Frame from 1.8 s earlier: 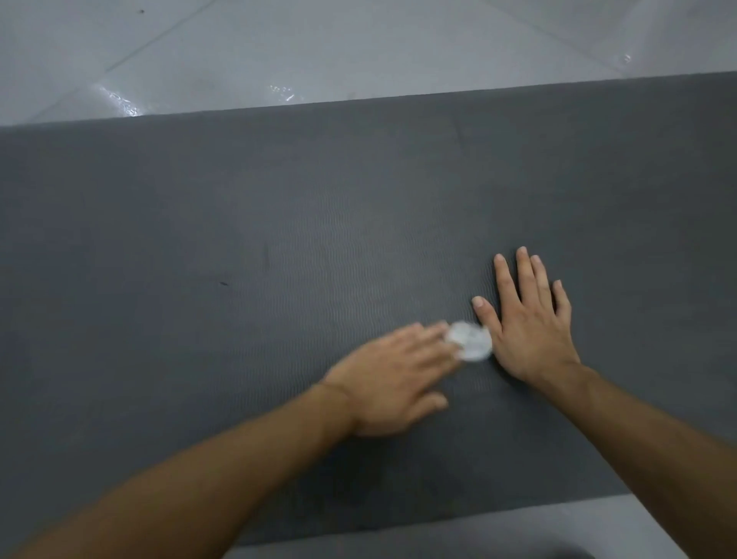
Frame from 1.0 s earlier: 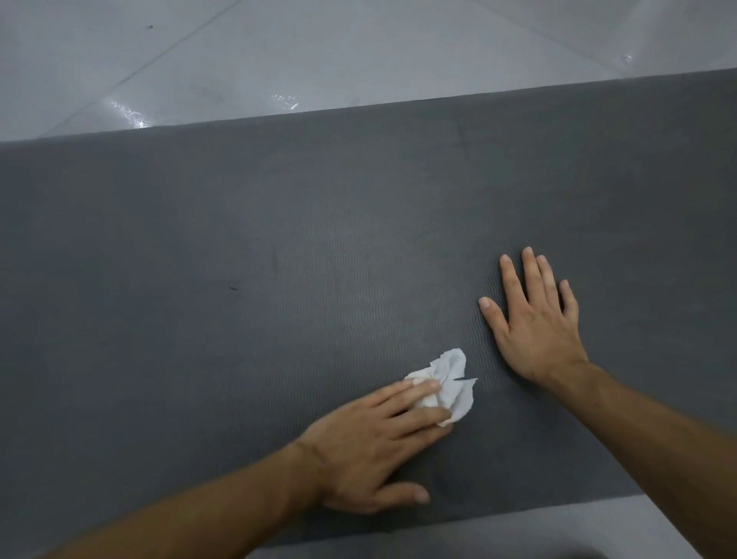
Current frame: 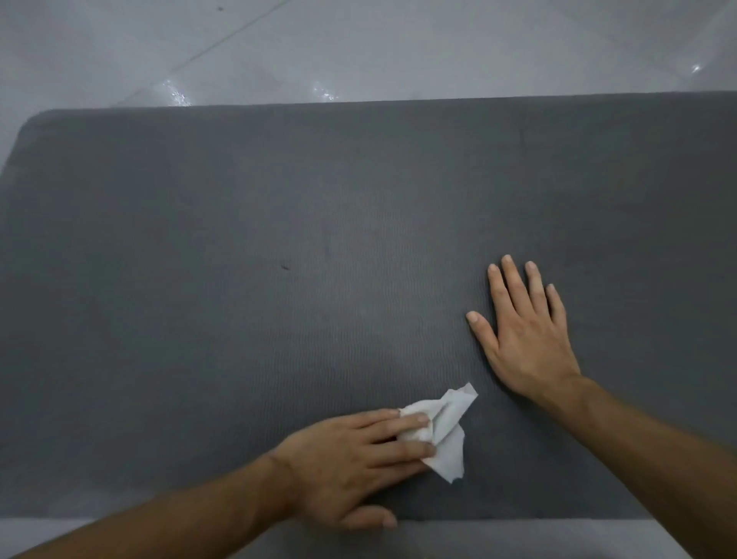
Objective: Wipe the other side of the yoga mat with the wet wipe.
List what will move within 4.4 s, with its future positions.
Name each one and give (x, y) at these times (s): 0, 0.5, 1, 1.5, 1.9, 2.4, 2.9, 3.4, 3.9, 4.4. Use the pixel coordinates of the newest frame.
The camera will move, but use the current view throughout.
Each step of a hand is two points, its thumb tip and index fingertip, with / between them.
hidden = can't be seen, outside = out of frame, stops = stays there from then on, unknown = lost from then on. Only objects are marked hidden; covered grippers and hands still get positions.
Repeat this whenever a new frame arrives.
white wet wipe: (442, 429) (265, 234) (402, 262) (379, 223) (403, 230) (354, 192) (397, 254) (376, 284) (324, 231) (425, 313)
left hand: (394, 502)/(420, 444) (288, 307)/(269, 265) (387, 319)/(383, 275) (402, 300)/(385, 252) (382, 283)/(378, 250) (374, 262)/(356, 224) (371, 292)/(368, 258) (358, 385)/(363, 309) (316, 288)/(299, 258) (407, 414)/(421, 340)

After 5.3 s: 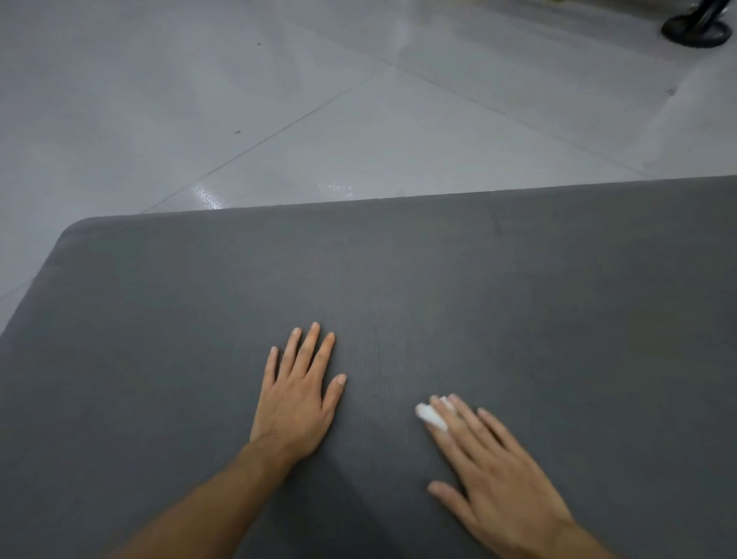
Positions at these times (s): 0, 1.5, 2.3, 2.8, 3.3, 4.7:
white wet wipe: (434, 414) (411, 340) (440, 342) (483, 246) (468, 216) (386, 205)
left hand: (339, 374)/(327, 332) (339, 373)/(328, 333) (361, 260)/(346, 238) (356, 263)/(344, 235) stops
right hand: (432, 482)/(429, 410) (406, 395)/(406, 337) (431, 400)/(436, 340) (456, 275)/(479, 244) (451, 241)/(469, 214) (378, 229)/(385, 203)

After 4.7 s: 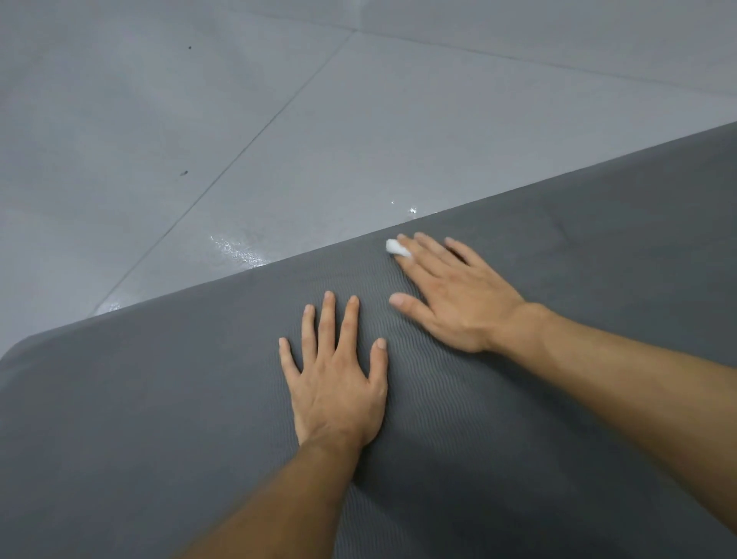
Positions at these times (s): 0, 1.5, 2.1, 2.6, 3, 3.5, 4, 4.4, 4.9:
white wet wipe: (398, 248) (578, 203) (421, 310) (601, 227) (532, 241) (456, 331) (616, 243) (486, 304) (545, 325)
right hand: (396, 291)/(396, 240) (553, 231)/(578, 199) (426, 362)/(422, 304) (576, 255)/(603, 220) (502, 290)/(529, 234) (457, 394)/(457, 326) (580, 276)/(616, 238) (459, 367)/(483, 292) (539, 375)/(541, 305)

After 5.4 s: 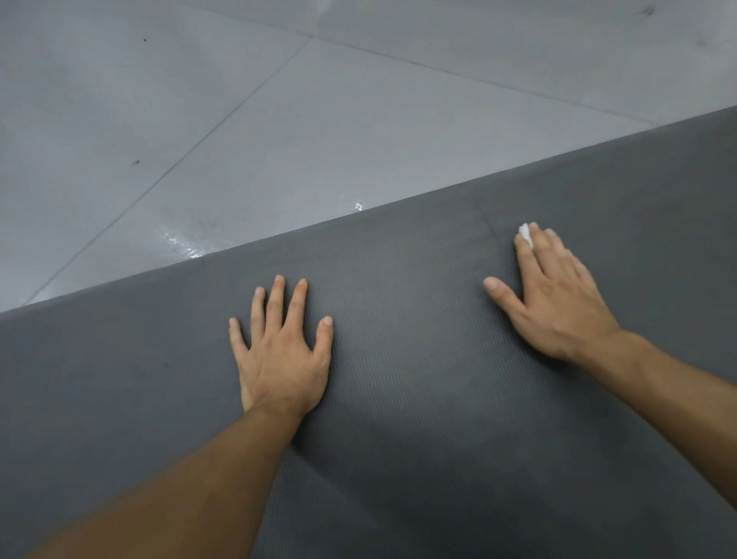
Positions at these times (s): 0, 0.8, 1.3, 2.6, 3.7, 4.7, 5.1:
white wet wipe: (526, 234) (469, 302) (562, 255) (597, 268) (542, 294) (416, 434) (546, 348)
left hand: (323, 317)/(298, 279) (323, 317)/(297, 280) (323, 318)/(297, 280) (322, 318)/(297, 280) (322, 318)/(296, 280) (329, 345)/(301, 305) (339, 439)/(314, 375)
right hand: (493, 278)/(521, 235) (451, 342)/(471, 284) (515, 289)/(555, 248) (549, 303)/(579, 268) (513, 335)/(530, 288) (401, 523)/(412, 425) (526, 406)/(538, 338)

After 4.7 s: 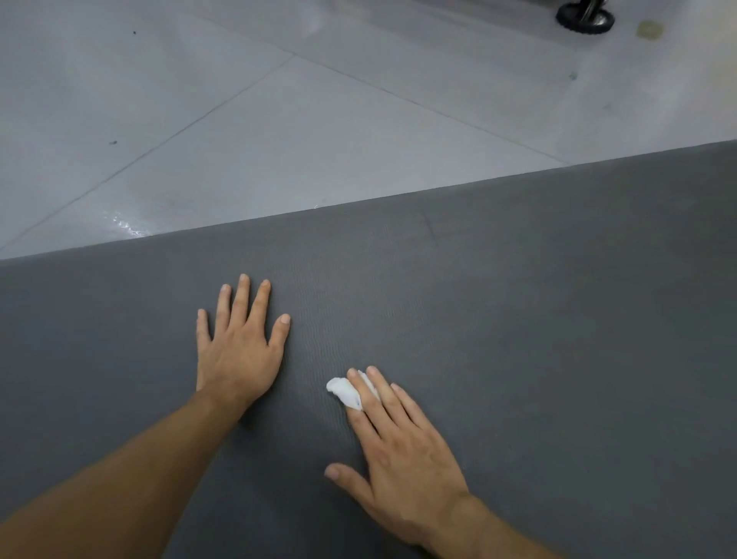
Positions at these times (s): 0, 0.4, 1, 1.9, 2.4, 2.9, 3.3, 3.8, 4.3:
white wet wipe: (350, 391) (461, 324) (387, 389) (432, 324) (250, 453) (273, 306) (151, 484) (285, 314) (192, 518)
left hand: (282, 314)/(261, 280) (283, 390)/(266, 340) (258, 443)/(246, 387) (236, 452)/(221, 395) (136, 506)/(117, 447) (123, 519)/(101, 459) (122, 520)/(103, 460) (118, 519)/(102, 460) (121, 522)/(108, 462)
right hand: (329, 461)/(349, 385) (440, 368)/(459, 319) (361, 455)/(379, 375) (406, 367)/(430, 315) (248, 539)/(248, 449) (252, 354)/(276, 298) (161, 551)/(157, 470) (273, 357)/(291, 313) outside/(190, 511)

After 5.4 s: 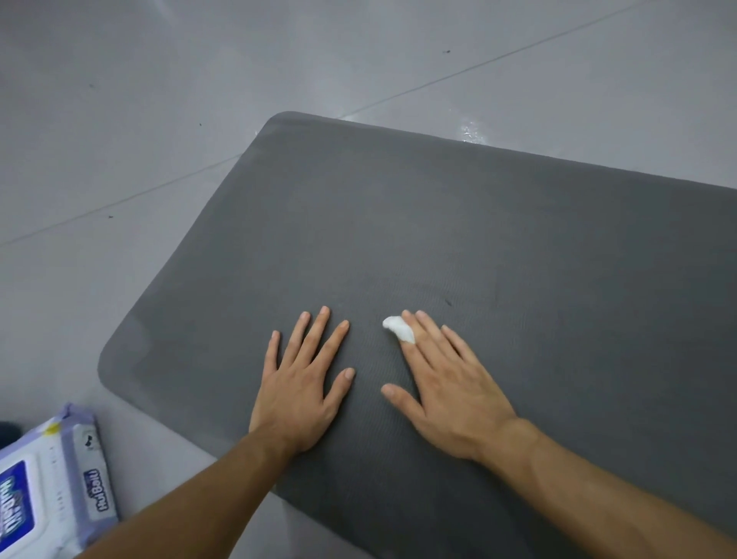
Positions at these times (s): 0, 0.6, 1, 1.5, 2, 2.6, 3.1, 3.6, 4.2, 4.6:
white wet wipe: (400, 328) (495, 255) (420, 327) (514, 323) (509, 379) (599, 354) (575, 394) (610, 394) (579, 424) (601, 407)
left hand: (348, 366)/(342, 320) (347, 365)/(340, 319) (348, 367)/(341, 320) (347, 365)/(341, 321) (354, 367)/(352, 325) (422, 374)/(415, 326) (442, 376)/(432, 326) (458, 372)/(446, 319) stops
right hand: (386, 381)/(399, 320) (481, 291)/(493, 246) (412, 379)/(417, 319) (502, 374)/(510, 314) (494, 444)/(505, 371) (576, 409)/(587, 349) (555, 454)/(567, 382) (596, 446)/(602, 380) (562, 493)/(565, 413) (591, 467)/(593, 398)

